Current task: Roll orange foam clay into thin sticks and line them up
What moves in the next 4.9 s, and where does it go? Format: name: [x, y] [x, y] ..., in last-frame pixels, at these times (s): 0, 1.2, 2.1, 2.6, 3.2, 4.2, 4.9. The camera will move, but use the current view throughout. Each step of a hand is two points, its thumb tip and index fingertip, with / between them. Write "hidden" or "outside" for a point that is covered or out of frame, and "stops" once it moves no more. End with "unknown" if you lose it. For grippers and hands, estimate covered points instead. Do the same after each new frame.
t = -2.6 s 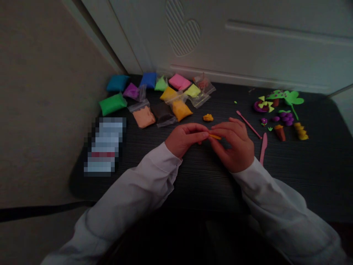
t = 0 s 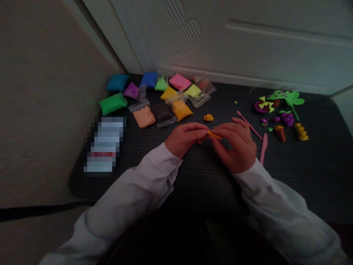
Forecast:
orange clay stick: [214, 135] [213, 136] [202, 132] [207, 141] [213, 140] stops
left hand: [209, 133]/[211, 131] [209, 135]/[208, 133] [204, 129]/[205, 122] [208, 139]/[209, 124] [212, 143]/[213, 132] [211, 142]/[209, 134] [209, 138]/[208, 126]
right hand: [213, 139]/[211, 133] [210, 140]/[209, 131] [217, 131]/[213, 131] [214, 140]/[207, 132] [218, 145]/[216, 139] [215, 147]/[212, 140] [214, 144]/[212, 139]

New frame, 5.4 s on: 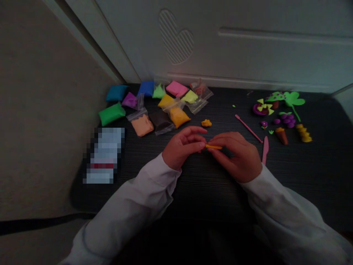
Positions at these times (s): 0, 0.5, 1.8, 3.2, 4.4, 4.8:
orange clay stick: [214, 146] [215, 149] [212, 145] [208, 147] [207, 141] [207, 141]
left hand: [206, 146]/[206, 132] [208, 147]/[207, 133] [208, 147]/[207, 134] [210, 149]/[212, 148] [209, 145]/[210, 143] [208, 146]/[209, 143]
right hand: [211, 152]/[209, 146] [211, 152]/[207, 147] [214, 150]/[212, 145] [215, 149]/[210, 144] [219, 150]/[207, 140] [218, 150]/[207, 142]

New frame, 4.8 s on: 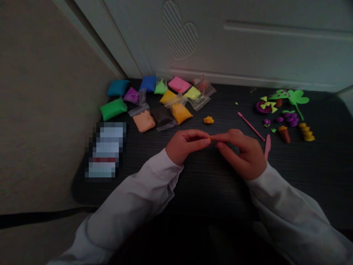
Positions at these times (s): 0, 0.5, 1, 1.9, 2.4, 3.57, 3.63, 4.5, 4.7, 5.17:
left hand: [211, 143]/[211, 140] [210, 141]/[210, 138] [212, 146]/[208, 140] [214, 146]/[208, 139] [215, 146]/[211, 138] [211, 141]/[209, 138] [211, 141]/[210, 139] [208, 135]/[210, 134] stops
right hand: [220, 147]/[209, 139] [220, 147]/[209, 136] [222, 144]/[211, 137] [216, 143]/[211, 136] [215, 142]/[212, 139] [219, 145]/[209, 137] [220, 145]/[211, 136] stops

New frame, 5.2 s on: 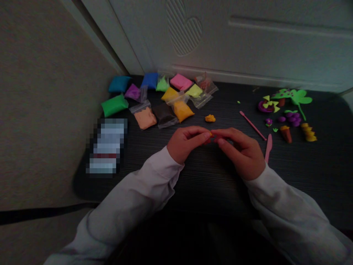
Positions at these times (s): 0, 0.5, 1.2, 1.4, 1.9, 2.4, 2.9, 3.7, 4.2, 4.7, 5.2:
left hand: [211, 135]/[213, 137] [210, 134]/[213, 136] [210, 135]/[213, 136] [210, 134]/[212, 136] [210, 136]/[213, 137] [210, 135]/[213, 136] [212, 133]/[214, 134] [211, 138]/[212, 134] [213, 143]/[215, 136] stops
right hand: [220, 143]/[211, 132] [219, 145]/[209, 131] [218, 145]/[210, 132] [219, 145]/[211, 133] [218, 144]/[210, 134] [218, 145]/[210, 134] [209, 148]/[212, 127] [212, 149]/[214, 125] [214, 149]/[213, 129] [213, 149]/[216, 127] [214, 148]/[218, 127]

